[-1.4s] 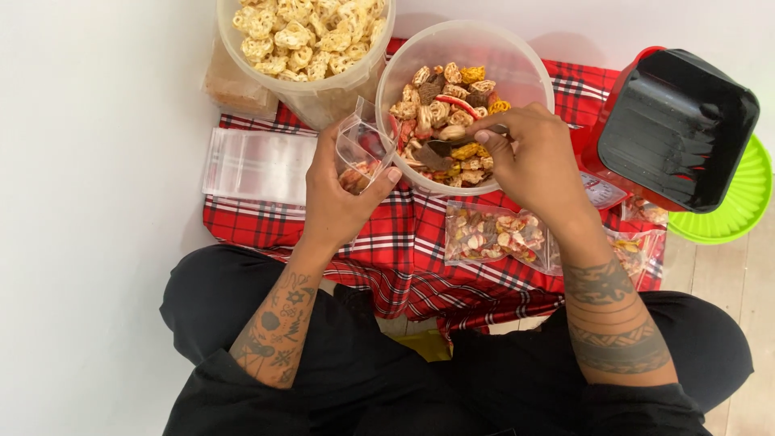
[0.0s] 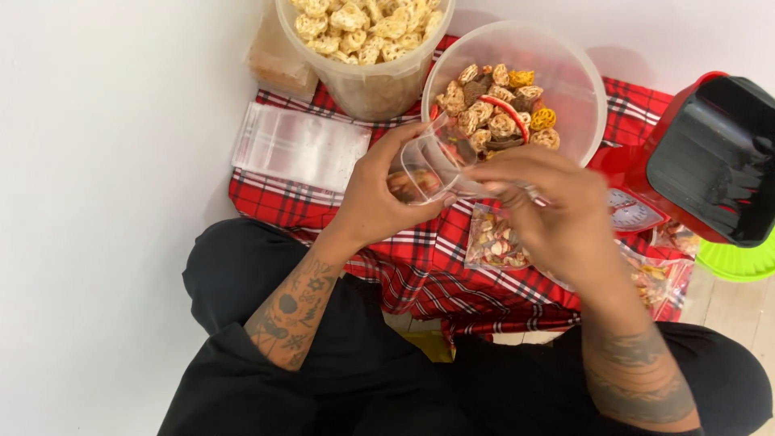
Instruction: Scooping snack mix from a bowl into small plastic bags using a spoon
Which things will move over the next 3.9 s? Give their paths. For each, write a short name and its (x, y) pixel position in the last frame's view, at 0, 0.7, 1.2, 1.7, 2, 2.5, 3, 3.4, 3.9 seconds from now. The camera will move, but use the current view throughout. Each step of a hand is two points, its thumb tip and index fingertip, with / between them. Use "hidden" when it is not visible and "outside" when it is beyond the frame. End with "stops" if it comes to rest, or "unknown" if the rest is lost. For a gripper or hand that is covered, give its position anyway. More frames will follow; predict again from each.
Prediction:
metal spoon: (463, 185) (475, 144) (476, 163) (475, 168) (499, 148) (508, 122) (501, 132) (554, 107) (459, 182)
small clear plastic bag with snack mix: (426, 167) (418, 164) (422, 171) (426, 177) (415, 169) (385, 150) (392, 147) (403, 156) (419, 168)
left hand: (450, 199)/(432, 128) (429, 198)/(411, 112) (448, 203)/(416, 119) (457, 199)/(423, 122) (460, 202)/(412, 114) (424, 162)/(375, 105) (430, 162)/(385, 100) (436, 175)/(402, 103) (450, 192)/(417, 118)
right hand: (494, 188)/(471, 172) (548, 159)/(509, 163) (503, 163)/(499, 159) (506, 160)/(493, 156) (537, 162)/(526, 157) (519, 127)/(510, 123) (534, 117)/(523, 116) (615, 90)/(602, 87) (473, 188)/(461, 176)

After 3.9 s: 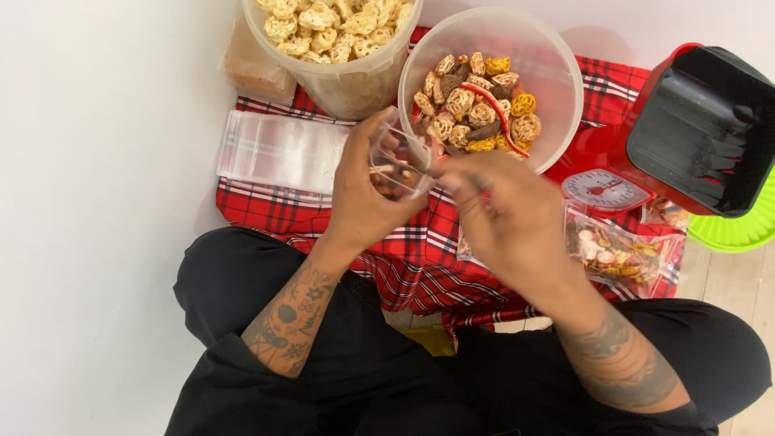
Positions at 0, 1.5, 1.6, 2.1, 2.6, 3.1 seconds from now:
metal spoon: (436, 174) (461, 171) (489, 141) (523, 112) (533, 144) (533, 144)
small clear plastic bag with snack mix: (398, 163) (397, 164) (390, 157) (377, 151) (383, 152) (416, 178)
left hand: (432, 186)/(392, 113) (428, 187)/(386, 112) (421, 179)/(378, 107) (406, 167)/(365, 104) (412, 168)/(372, 104) (459, 209)/(409, 119)
right hand: (449, 179)/(437, 168) (490, 164)/(477, 173) (555, 141)/(530, 137) (534, 109)/(528, 107) (567, 199)/(561, 125) (618, 200)/(622, 127)

